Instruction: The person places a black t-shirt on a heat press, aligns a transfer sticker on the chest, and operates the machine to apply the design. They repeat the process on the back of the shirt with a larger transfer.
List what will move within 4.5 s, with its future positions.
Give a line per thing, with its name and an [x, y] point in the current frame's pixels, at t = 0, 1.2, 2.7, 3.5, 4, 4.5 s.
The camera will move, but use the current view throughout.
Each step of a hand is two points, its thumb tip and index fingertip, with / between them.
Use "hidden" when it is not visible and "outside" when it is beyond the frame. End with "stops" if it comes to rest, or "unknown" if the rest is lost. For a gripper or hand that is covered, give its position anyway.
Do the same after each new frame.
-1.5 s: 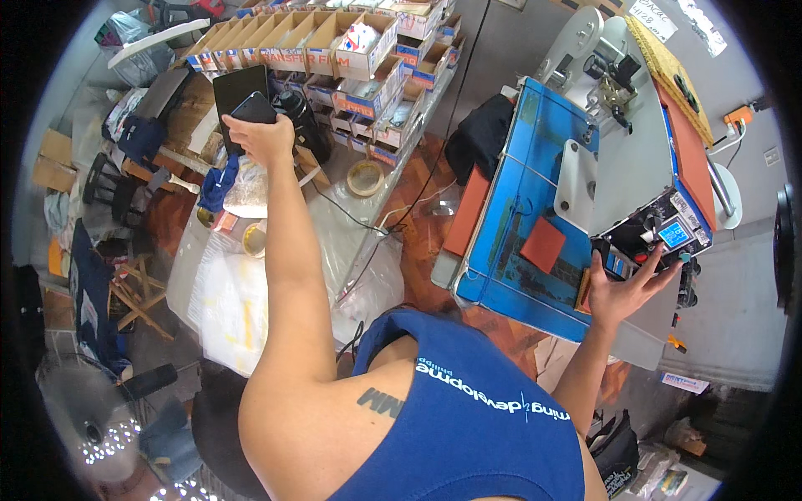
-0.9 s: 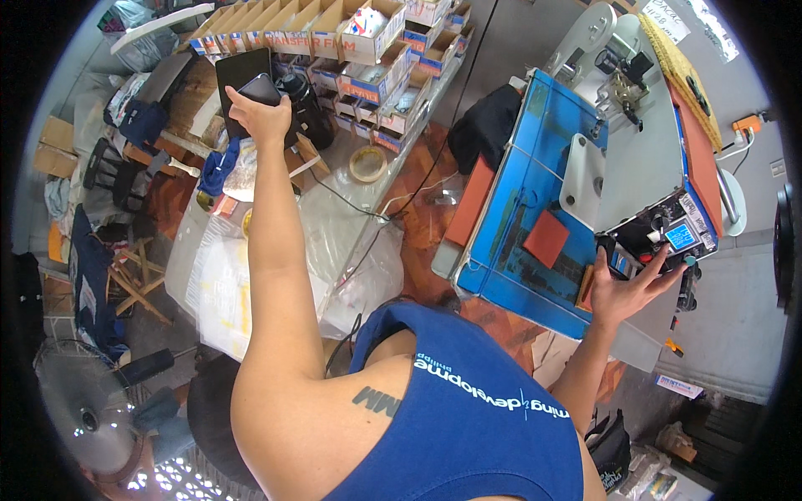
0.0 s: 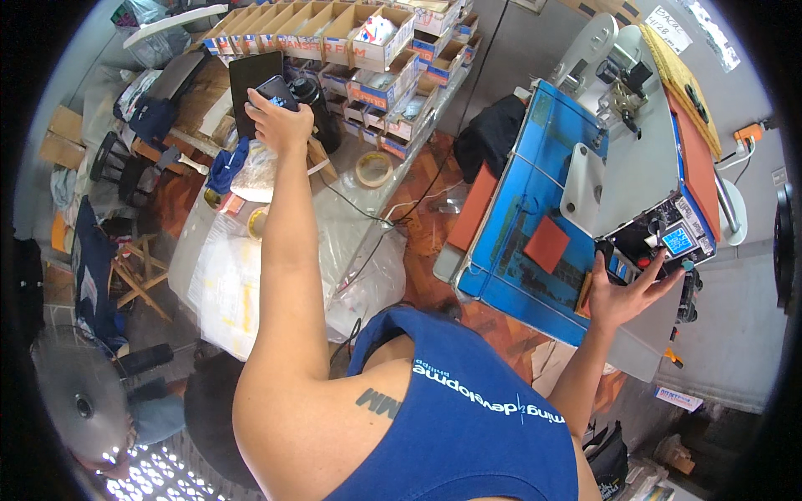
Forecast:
left hand: [298, 104]/[247, 90] [298, 160]/[292, 164] [305, 138]/[267, 124] [282, 145]/[252, 135] [289, 152]/[285, 152] [303, 174]/[298, 172]

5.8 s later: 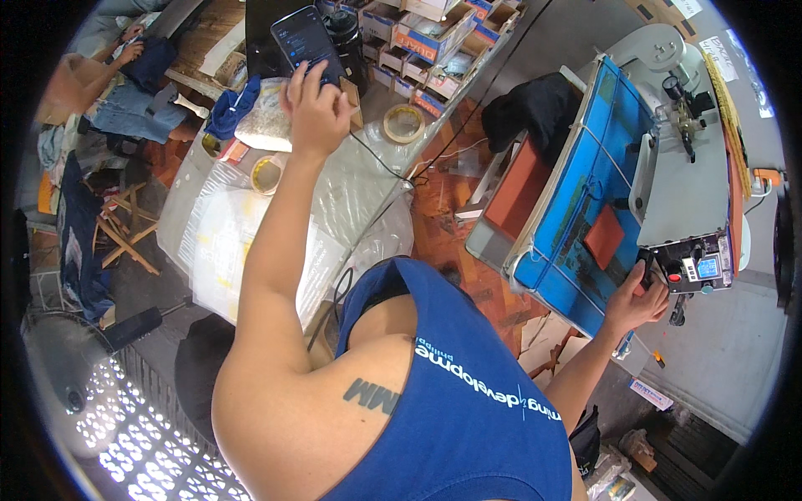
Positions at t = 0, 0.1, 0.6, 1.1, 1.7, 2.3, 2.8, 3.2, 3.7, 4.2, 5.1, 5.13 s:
sliding heat press head with blue platen: [639, 200] [639, 200] [640, 199] [641, 198] [648, 198] [655, 200] [658, 205] [662, 206] [676, 218] [654, 227] [665, 229] [665, 229]
black t-shirt: [533, 115] [533, 115] [533, 115] [533, 115] [533, 115] [533, 115] [533, 115] [533, 115] [533, 115] [533, 115] [425, 112] [420, 133]
left hand: [341, 95]/[334, 96] [321, 97]/[314, 95] [302, 72]/[288, 58] [295, 55]/[292, 70] [308, 77]/[301, 69] [320, 87]/[303, 70] [320, 81]/[301, 71] [361, 144]/[363, 144] [435, 291]/[418, 284] [382, 182]/[380, 182] [394, 134]/[378, 83] [384, 163]/[380, 119]
right hand: [638, 262]/[650, 270] [639, 262]/[652, 268] [640, 263]/[652, 262] [641, 266]/[653, 265] [645, 269]/[655, 270] [651, 273]/[657, 274] [653, 277]/[659, 279] [658, 284]/[661, 287] [668, 294]/[671, 299] [655, 286]/[670, 289] [461, 106]/[468, 91] [459, 137]/[466, 118]

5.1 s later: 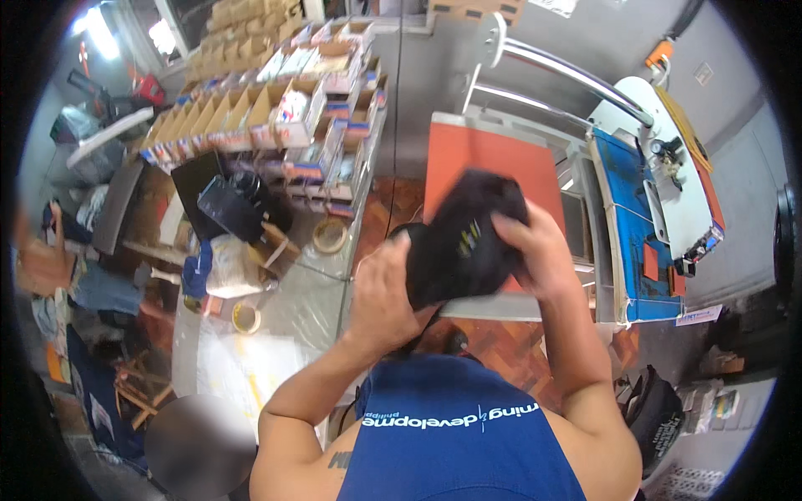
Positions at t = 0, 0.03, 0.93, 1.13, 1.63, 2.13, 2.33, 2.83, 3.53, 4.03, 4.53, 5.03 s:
black t-shirt: [464, 244] [466, 266] [570, 321] [566, 308] [514, 292] [533, 294] [537, 250] [488, 240] [492, 252] [495, 250] [495, 250] [478, 257]
small square red rubber pad: [650, 262] [650, 262] [650, 262] [650, 262] [650, 262] [650, 262] [650, 262] [650, 262] [650, 262] [650, 257] [490, 223] [510, 161]
left hand: [428, 269]/[392, 219] [422, 296]/[401, 253] [511, 364]/[510, 359] [514, 353]/[506, 351] [421, 279]/[425, 270] [396, 273]/[396, 262] [418, 154]/[410, 139] [413, 232]/[403, 241] [384, 257]/[377, 255] [371, 265]/[364, 267] [486, 214]/[487, 199] [503, 157]/[508, 156]
right hand: [491, 221]/[483, 196] [498, 253]/[490, 224] [611, 327]/[618, 316] [606, 313]/[613, 302] [605, 307]/[602, 296] [621, 303]/[622, 300] [645, 218]/[651, 220] [563, 249]/[550, 256] [571, 284]/[571, 290] [645, 264]/[651, 267] [513, 230]/[507, 227] [522, 183]/[522, 178]

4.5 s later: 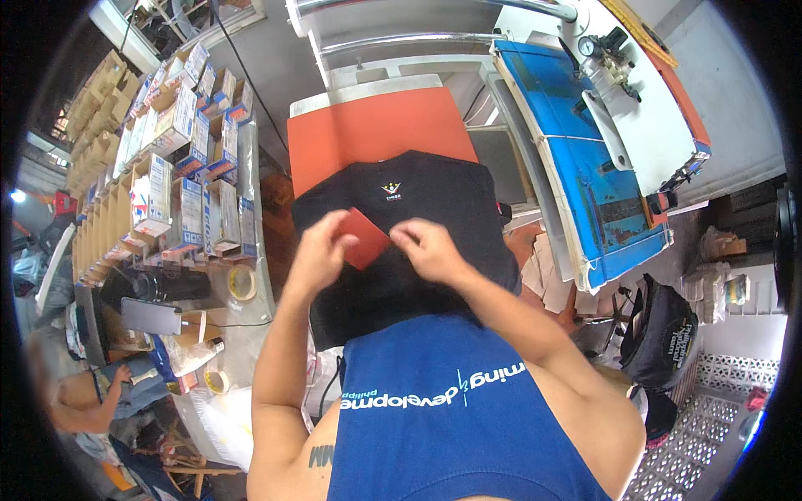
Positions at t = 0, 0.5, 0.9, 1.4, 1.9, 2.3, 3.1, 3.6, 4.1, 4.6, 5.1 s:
sliding heat press head with blue platen: [601, 140] [601, 140] [601, 140] [601, 140] [600, 140] [586, 125] [470, 138] [419, 148] [396, 160] [407, 174] [407, 174]
small square red rubber pad: [363, 239] [384, 140] hidden hidden hidden hidden hidden hidden hidden hidden hidden
left hand: [353, 233]/[351, 212] [372, 141]/[380, 136] [368, 159]/[371, 154] [396, 217]/[379, 180] [394, 221]/[370, 192] [413, 248]/[404, 230] [169, 313]/[135, 328] [136, 324]/[126, 328] [105, 273]/[108, 253] [108, 271]/[109, 247] [132, 307]/[126, 300]
right hand: [400, 231]/[396, 228] [401, 164]/[401, 157] [401, 166]/[402, 158] [617, 191]/[624, 187] [636, 193]/[656, 191] [620, 202]/[649, 196] [528, 230]/[627, 187] [466, 236]/[557, 181] [440, 253]/[531, 190] [466, 238]/[554, 183] [484, 221]/[561, 176]

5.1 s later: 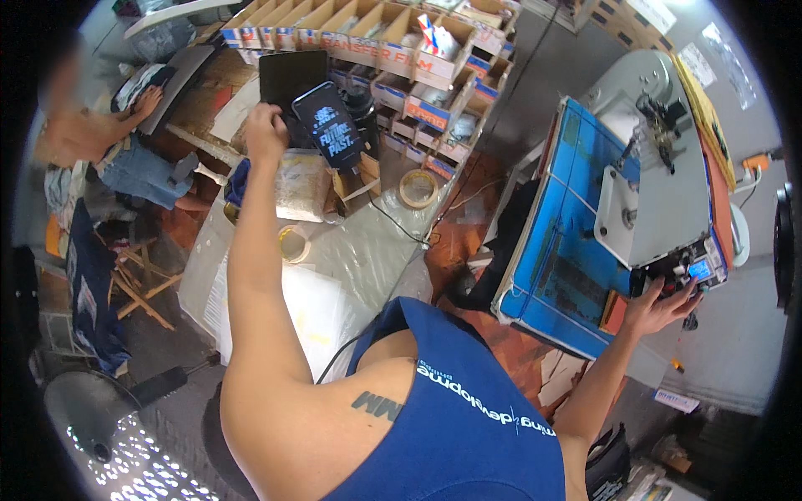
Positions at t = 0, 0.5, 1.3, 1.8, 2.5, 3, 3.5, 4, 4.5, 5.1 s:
left hand: [280, 116]/[279, 105] [312, 140]/[305, 139] [299, 169]/[295, 160] [322, 168]/[320, 160] [307, 106]/[308, 99] [295, 76]/[292, 77] [309, 90]/[308, 85] [317, 172]/[314, 169] [321, 170]/[317, 165] [332, 168]/[334, 153]

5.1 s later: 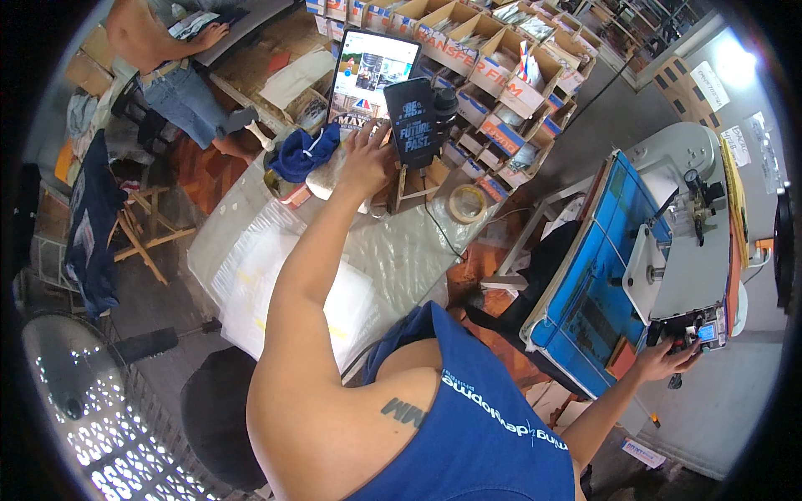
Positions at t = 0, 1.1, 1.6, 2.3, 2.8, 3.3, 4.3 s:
left hand: [389, 163]/[394, 149] [396, 163]/[397, 152] [403, 166]/[397, 158] [398, 159]/[391, 151] [386, 125]/[381, 123] [383, 87]/[378, 86] [346, 180]/[351, 153]
right hand: [677, 335]/[700, 337] [679, 337]/[703, 337] [678, 338]/[704, 339] [678, 338]/[702, 338] [666, 332]/[666, 332] [660, 332]/[659, 333] [656, 330]/[657, 330]

